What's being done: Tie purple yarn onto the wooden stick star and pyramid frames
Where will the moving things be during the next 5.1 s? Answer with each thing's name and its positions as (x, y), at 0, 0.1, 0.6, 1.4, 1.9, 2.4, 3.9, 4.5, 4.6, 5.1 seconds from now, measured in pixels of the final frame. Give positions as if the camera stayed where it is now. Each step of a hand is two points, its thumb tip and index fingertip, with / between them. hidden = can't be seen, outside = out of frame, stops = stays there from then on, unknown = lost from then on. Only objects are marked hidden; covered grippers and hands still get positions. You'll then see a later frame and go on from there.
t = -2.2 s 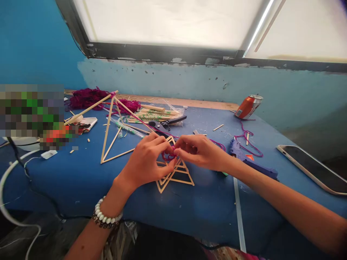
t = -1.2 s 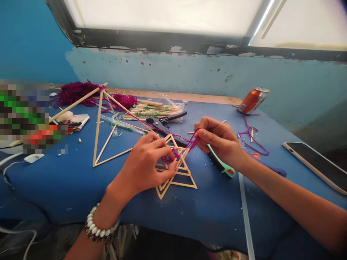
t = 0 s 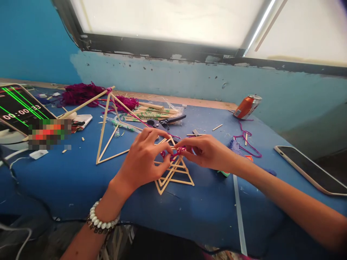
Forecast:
purple yarn strand: (176, 152) (176, 152) (180, 154) (183, 154) (183, 154) (183, 151) (182, 151) (185, 151) (185, 151) (182, 153)
left hand: (167, 153)/(172, 154) (170, 155)/(171, 157) (171, 156)/(179, 156) (180, 151)/(180, 152) (181, 153)/(180, 152) (181, 154)/(180, 152) (178, 153)/(181, 151) stops
right hand: (181, 153)/(177, 152) (183, 151)/(179, 153) (182, 160)/(185, 157) (187, 157)/(192, 159) (186, 151)/(185, 153) (190, 145)/(191, 150) (188, 152)/(190, 155) (193, 152)/(198, 157) (192, 147)/(199, 153) (185, 156)/(185, 155)

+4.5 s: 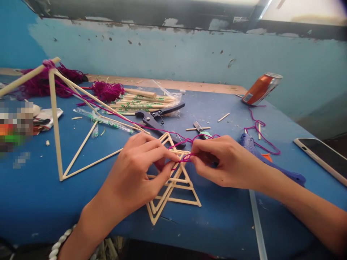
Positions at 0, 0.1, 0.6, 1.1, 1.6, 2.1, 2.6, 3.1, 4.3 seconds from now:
wooden stick star frame: (168, 182) (167, 181) (167, 184) (163, 181) (162, 181) (163, 182) (163, 182) (163, 182) (159, 182)
purple yarn strand: (184, 158) (184, 158) (179, 160) (178, 157) (178, 162) (179, 162) (174, 163) (171, 165) (171, 162)
left hand: (174, 161)/(178, 162) (175, 160)/(176, 162) (173, 160)/(178, 160) (174, 158)/(177, 161) (167, 160)/(171, 163) (167, 158)/(171, 161) (162, 157)/(166, 160) (160, 158)/(163, 162) (169, 159)/(171, 163)
right hand: (195, 158)/(202, 165) (194, 151)/(204, 161) (184, 165)/(184, 164) (184, 159)/(184, 162) (187, 163)/(191, 168) (186, 165)/(184, 164) (182, 166)/(183, 168) (182, 165)/(181, 165) (179, 167)/(177, 162)

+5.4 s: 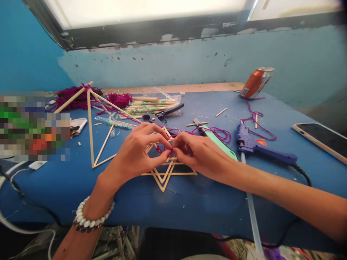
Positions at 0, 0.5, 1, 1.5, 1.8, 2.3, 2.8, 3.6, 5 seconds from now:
right hand: (176, 151)/(176, 150) (178, 151)/(177, 148) (178, 152)/(179, 151) (179, 151)/(181, 150) (176, 151)/(180, 150) (180, 149)/(178, 150) (179, 152)/(176, 151) (184, 153)/(178, 150) (176, 154)/(174, 152)

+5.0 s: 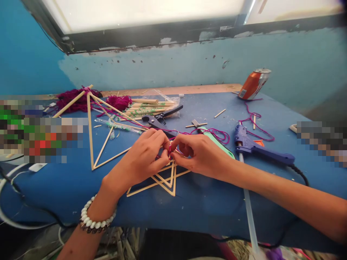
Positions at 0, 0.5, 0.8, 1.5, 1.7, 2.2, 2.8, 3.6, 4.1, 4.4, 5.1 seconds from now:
left hand: (165, 150)/(166, 153) (171, 153)/(168, 152) (167, 150)/(167, 153) (167, 147)/(167, 153) (168, 146)/(168, 152) (171, 153)/(170, 152) (169, 146)/(169, 151) (167, 148)/(173, 144) (165, 153)/(166, 159) (175, 153)/(169, 150) (165, 140)/(162, 149)
right hand: (175, 155)/(173, 153) (174, 151)/(174, 152) (173, 151)/(175, 152) (176, 153)/(174, 151) (174, 154)/(173, 153) (174, 152)/(177, 153) (174, 151)/(176, 153) (174, 148)/(176, 152) (174, 149)/(177, 151) (172, 147)/(176, 152) (181, 154)/(181, 154)

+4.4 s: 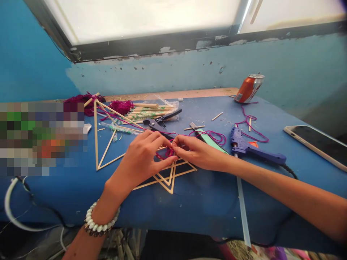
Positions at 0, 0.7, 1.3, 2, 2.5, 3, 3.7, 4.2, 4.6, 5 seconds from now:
purple yarn strand: (170, 152) (167, 151) (166, 152) (169, 149) (177, 145) (167, 147) (168, 148) (170, 149) (175, 128) (195, 154)
left hand: (173, 154)/(168, 151) (164, 142)/(161, 150) (163, 137)/(160, 151) (165, 148)/(165, 151) (170, 142)/(168, 143) (161, 143)/(159, 147) (161, 143)/(160, 151) (160, 142)/(151, 151) (166, 144)/(158, 150) (181, 168)/(186, 165)
right hand: (171, 149)/(174, 153) (179, 155)/(179, 155) (172, 158)/(171, 154) (173, 151)/(175, 154) (171, 156)/(178, 157) (175, 153)/(172, 151) (182, 145)/(180, 146) (183, 133)/(192, 138) (220, 90)/(224, 98) (199, 125)/(190, 128)

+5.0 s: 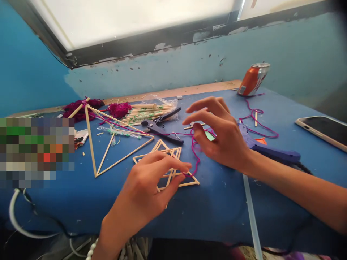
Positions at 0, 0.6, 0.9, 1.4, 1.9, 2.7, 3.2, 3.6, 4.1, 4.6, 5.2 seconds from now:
wooden stick star frame: (163, 173) (165, 175) (167, 171) (166, 169) (165, 166) (165, 167) (164, 168) (165, 167) (165, 168) (166, 164) (166, 165)
purple yarn strand: (194, 157) (172, 157) (173, 153) (170, 151) (169, 150) (169, 152) (169, 154) (171, 152) (171, 151) (171, 148) (167, 148)
left hand: (180, 173)/(185, 171) (171, 159)/(172, 156) (169, 154)/(170, 155) (162, 155)/(163, 158) (156, 153)/(157, 158) (163, 155)/(166, 154) (167, 156)/(167, 153) (166, 156)/(166, 155) (168, 152)/(169, 152) (164, 150)/(167, 152) (161, 148)/(163, 152)
right hand: (197, 125)/(187, 128) (178, 159)/(178, 161) (178, 150)/(178, 153) (178, 146)/(180, 150) (189, 147)/(190, 147) (178, 161)/(181, 167) (174, 155)/(175, 156) (182, 150)/(187, 149) (173, 142)/(175, 145) (175, 143)/(170, 145) (175, 152)/(170, 150)

